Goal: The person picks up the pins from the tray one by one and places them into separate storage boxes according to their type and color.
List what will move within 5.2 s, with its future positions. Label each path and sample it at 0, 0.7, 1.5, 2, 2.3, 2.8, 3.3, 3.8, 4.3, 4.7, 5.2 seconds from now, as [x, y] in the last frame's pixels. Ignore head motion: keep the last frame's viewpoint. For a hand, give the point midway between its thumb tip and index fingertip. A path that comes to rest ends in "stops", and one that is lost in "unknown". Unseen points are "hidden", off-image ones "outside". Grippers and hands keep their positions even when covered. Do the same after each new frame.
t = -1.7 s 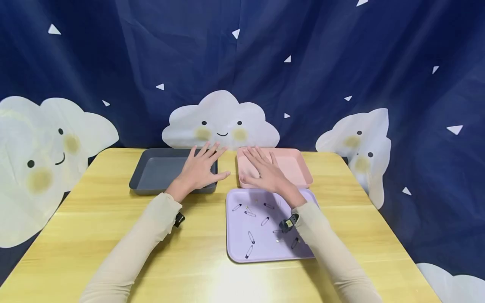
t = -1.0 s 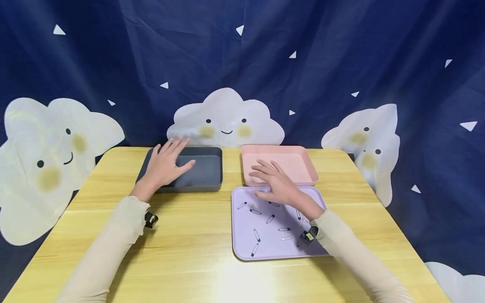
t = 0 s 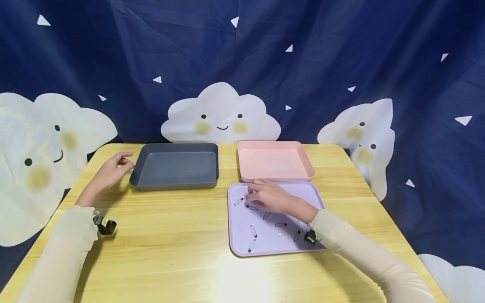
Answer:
small gold safety pin: hidden hidden hidden hidden [254, 187] [239, 160] [215, 145] [203, 148] [202, 158] [202, 163] [202, 167]
left hand: [129, 158] [132, 164] [137, 166] stops
right hand: [248, 204] [258, 206] [260, 207] [260, 199] [257, 185] [244, 160] [221, 146] [207, 148] [206, 158] stops

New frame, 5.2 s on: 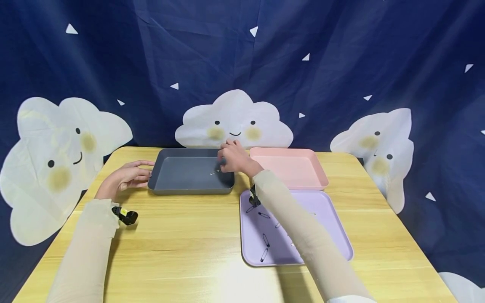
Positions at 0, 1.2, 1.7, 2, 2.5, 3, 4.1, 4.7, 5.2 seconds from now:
small gold safety pin: hidden hidden hidden hidden hidden hidden hidden [262, 195] [247, 186]
right hand: [219, 165] [263, 187] [270, 200] [267, 200] [268, 199] [270, 206] [271, 208] [264, 197] [252, 183]

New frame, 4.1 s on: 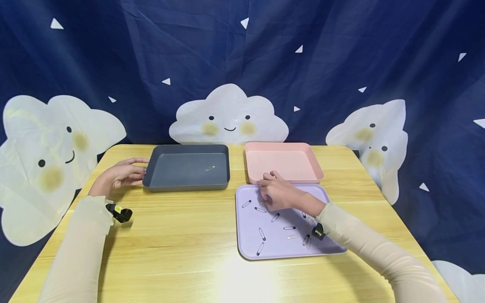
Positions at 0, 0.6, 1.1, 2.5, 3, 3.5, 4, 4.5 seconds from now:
small gold safety pin: hidden [257, 191] [242, 182] [208, 146] [208, 152] [207, 157] stops
right hand: [266, 203] [259, 192] [246, 178] [210, 145] [210, 151] [209, 156] stops

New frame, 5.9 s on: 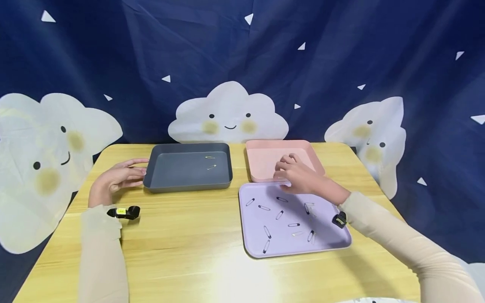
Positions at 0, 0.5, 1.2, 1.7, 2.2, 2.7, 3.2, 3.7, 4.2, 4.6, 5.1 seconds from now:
small gold safety pin: [295, 199] hidden hidden hidden hidden hidden hidden hidden [272, 178] [255, 164] [223, 151]
right hand: [277, 184] [293, 197] [294, 200] [292, 200] [294, 199] [293, 200] [292, 201] [287, 194] [275, 178] [258, 165] [226, 152]

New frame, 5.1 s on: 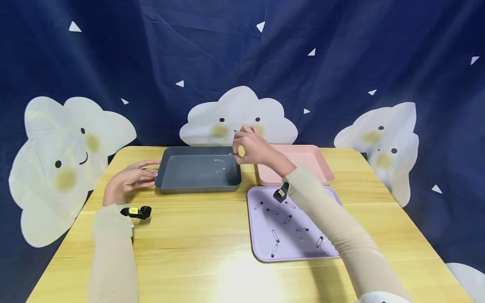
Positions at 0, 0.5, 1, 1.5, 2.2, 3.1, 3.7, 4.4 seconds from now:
small gold safety pin: [233, 154] [216, 156] [200, 158] [197, 164] [202, 168] stops

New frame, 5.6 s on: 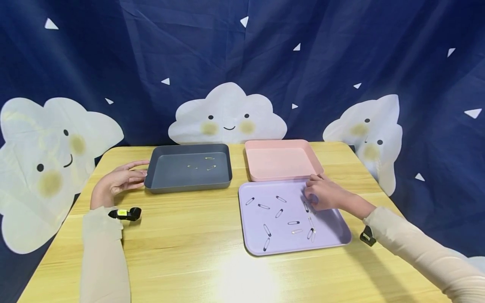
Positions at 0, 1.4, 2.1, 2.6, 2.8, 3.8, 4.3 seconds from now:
small gold safety pin: hidden hidden hidden [296, 184] [291, 177] [239, 149] [213, 152]
right hand: [313, 204] [312, 200] [311, 196] [299, 183] [295, 179] [243, 148] [219, 150]

